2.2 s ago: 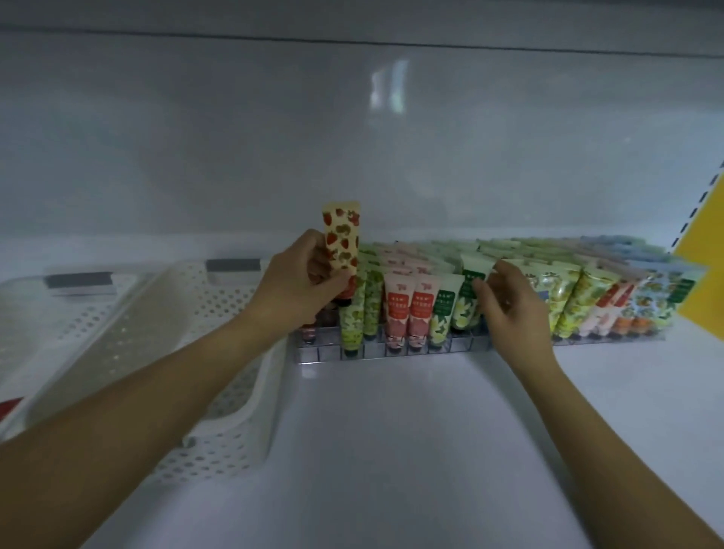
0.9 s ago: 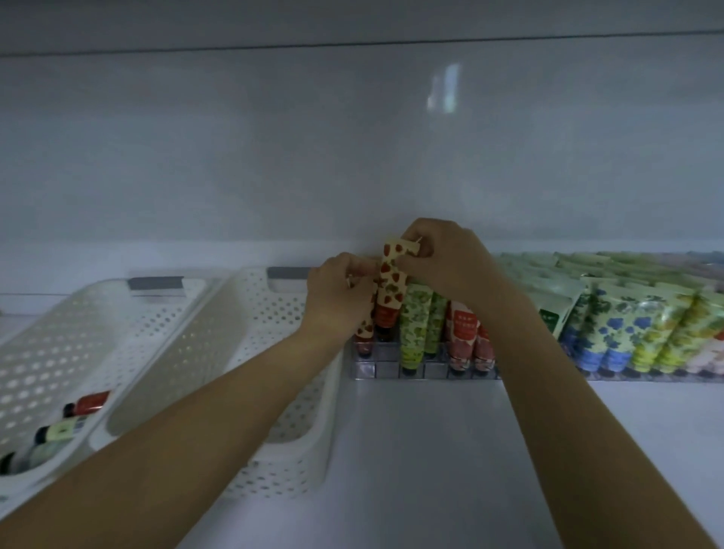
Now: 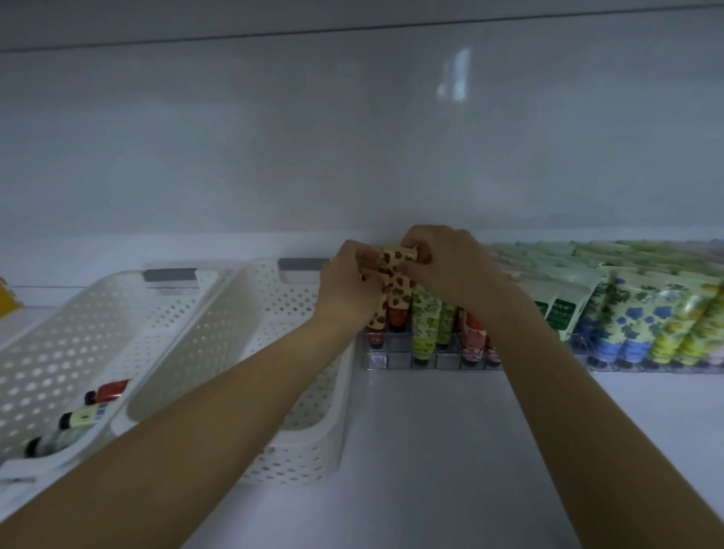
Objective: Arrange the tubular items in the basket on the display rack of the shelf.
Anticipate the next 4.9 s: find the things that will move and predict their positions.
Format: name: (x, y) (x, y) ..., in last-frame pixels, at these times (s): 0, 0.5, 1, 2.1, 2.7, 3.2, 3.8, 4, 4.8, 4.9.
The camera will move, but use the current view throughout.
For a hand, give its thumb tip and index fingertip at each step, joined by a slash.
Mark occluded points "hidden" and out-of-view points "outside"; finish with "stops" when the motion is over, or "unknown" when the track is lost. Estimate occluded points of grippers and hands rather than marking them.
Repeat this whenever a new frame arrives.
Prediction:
strawberry-print cream tube: (399, 290) (400, 301) hidden hidden hidden (398, 311) stops
strawberry-print cream tube: (111, 392) (111, 392) (111, 392) (118, 374) (124, 218) (389, 198) (397, 226) (396, 233) (410, 238) (414, 239)
lime-green patterned tube: (88, 417) (88, 417) (88, 417) (126, 399) (239, 224) (504, 240) (458, 277) (464, 291) (450, 325) (450, 325)
left hand: (362, 272)/(377, 257) (363, 261)/(373, 244) (164, 273)/(167, 266) (131, 381)/(146, 365) (171, 245)/(168, 230) (382, 204)/(396, 208) (401, 229)/(397, 233) (401, 236)/(395, 241) (411, 245)/(408, 247) (416, 247)/(418, 245)
right hand: (396, 255)/(397, 245) (401, 249)/(399, 249) (205, 280)/(197, 278) (154, 405)/(172, 376) (247, 182)/(235, 178) (497, 189)/(483, 195) (458, 247)/(463, 242) (459, 262)/(470, 258) (436, 217)/(438, 203) (431, 196)/(433, 166)

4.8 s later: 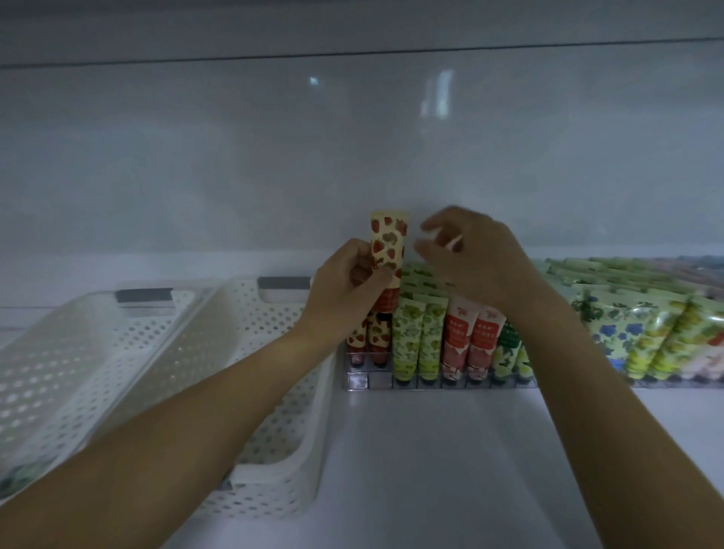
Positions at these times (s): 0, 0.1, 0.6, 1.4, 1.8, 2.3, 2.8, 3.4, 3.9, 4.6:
strawberry-print cream tube: (388, 259) (392, 261) (373, 309) (349, 327) hidden hidden hidden hidden (342, 361) (342, 361)
pale green tube with dark green label: (22, 478) (22, 478) (22, 478) (22, 478) (22, 478) (22, 478) outside outside (165, 260) (332, 248)
strawberry-print cream tube: outside outside outside outside outside outside outside (43, 337) (352, 256) (438, 337)
left hand: (390, 265)/(386, 268) (395, 267)/(396, 266) (341, 253)/(369, 253) (319, 185)/(335, 190) (121, 299)/(139, 314) (53, 467)/(88, 441) (83, 373)/(98, 350) (20, 320)/(22, 292) (221, 249)/(228, 240) (360, 239)/(349, 252)
right hand: (414, 238)/(416, 223) (408, 218)/(410, 187) (376, 267)/(370, 265) (348, 275)/(350, 270) (155, 334)/(165, 330) (57, 464)/(71, 440) (66, 473)/(78, 476) (75, 308)/(71, 304) (363, 216)/(362, 217) (441, 296)/(450, 285)

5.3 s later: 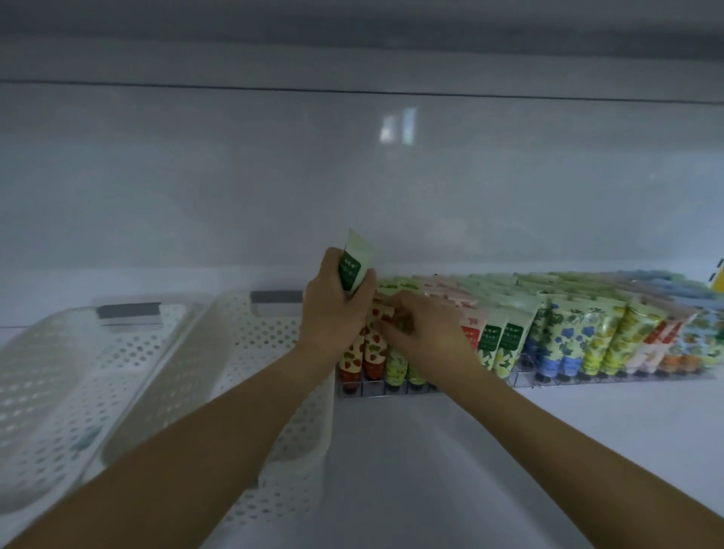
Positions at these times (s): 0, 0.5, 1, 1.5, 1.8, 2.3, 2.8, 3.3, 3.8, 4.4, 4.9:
pale green tube with dark green label: (352, 269) (382, 268) (507, 275) (548, 329) (533, 344) (532, 336) stops
left hand: (370, 266)/(358, 274) (389, 283)/(384, 268) (425, 338)/(436, 311) (429, 337)/(431, 314) (425, 333)/(429, 313) (330, 256)/(344, 248) (323, 283)/(348, 283) (333, 283)/(353, 285) (331, 277)/(335, 287) (335, 274)/(342, 278) (336, 288)/(348, 297)
right hand: (376, 309)/(377, 295) (403, 271)/(398, 261) (514, 257)/(514, 269) (554, 311)/(567, 318) (539, 330)/(542, 329) (430, 238)/(422, 229) (390, 261)/(377, 258) (388, 276)/(368, 274) (375, 284)/(358, 281) (375, 278)/(361, 275) (373, 291)/(359, 291)

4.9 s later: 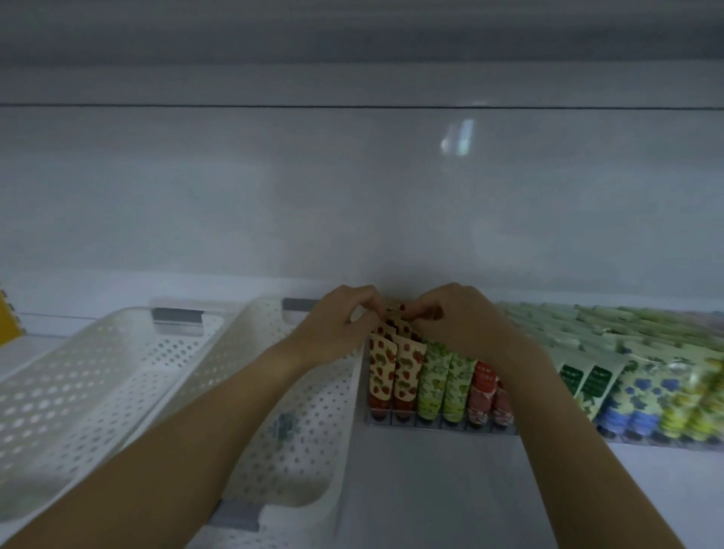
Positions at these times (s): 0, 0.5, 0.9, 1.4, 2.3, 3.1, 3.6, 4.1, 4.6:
white perforated basket with grey handles: (278, 421) (278, 421) (278, 421) (278, 421) (278, 421) (276, 425) (260, 422) stops
left hand: (373, 309)/(384, 319) (368, 312)/(371, 330) (369, 315)/(390, 327) (392, 335)/(394, 334) (367, 307)/(382, 320) (355, 315)/(371, 311) (334, 327)/(345, 311) (380, 312)/(391, 317) (380, 322)/(388, 322)
right hand: (411, 316)/(396, 314) (411, 317)/(396, 315) (412, 316)/(396, 317) (415, 309)/(403, 310) (421, 303)/(407, 301) (413, 311)/(400, 313) (416, 312)/(403, 314) (413, 315)/(397, 313) (412, 317)/(395, 315)

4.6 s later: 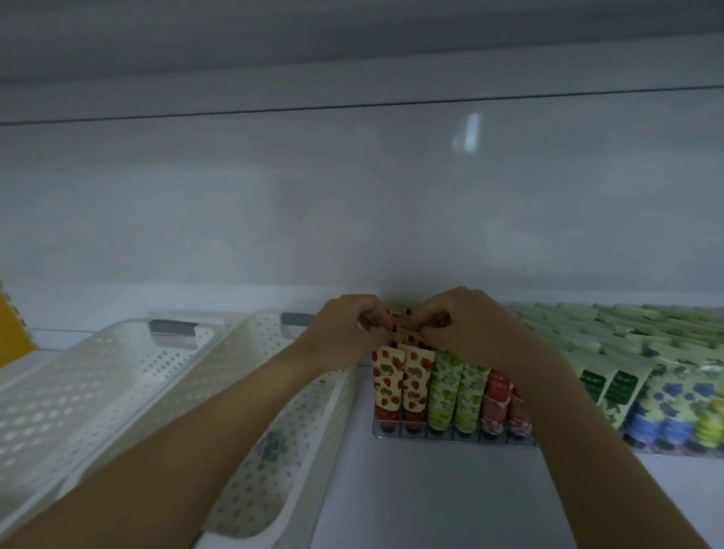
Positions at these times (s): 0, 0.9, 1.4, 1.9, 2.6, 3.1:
left hand: (384, 328)/(392, 328) (371, 301)/(384, 303) (400, 285)/(417, 292) (434, 299)/(434, 314) (422, 287)/(433, 307) (439, 307)/(419, 321)
right hand: (417, 323)/(399, 320) (444, 297)/(433, 298) (476, 295)/(463, 293) (480, 300)/(454, 295) (470, 295)/(452, 294) (470, 312)/(443, 313)

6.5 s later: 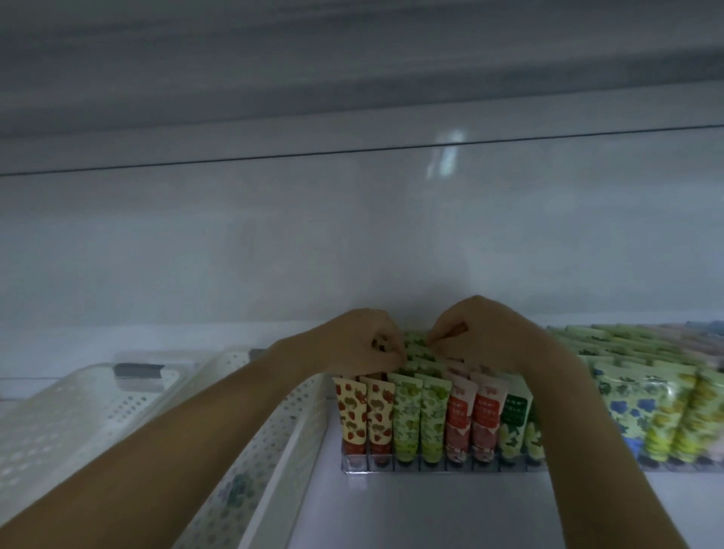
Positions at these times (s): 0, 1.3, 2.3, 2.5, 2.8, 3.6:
left hand: (397, 348)/(402, 346) (435, 325)/(445, 326) (446, 336)/(457, 337) (441, 335)/(441, 341) (437, 338)/(442, 341) (456, 360)/(457, 363)
right hand: (430, 343)/(419, 346) (479, 326)/(456, 322) (478, 332)/(461, 339) (483, 335)/(459, 335) (484, 335)/(460, 334) (487, 347)/(465, 350)

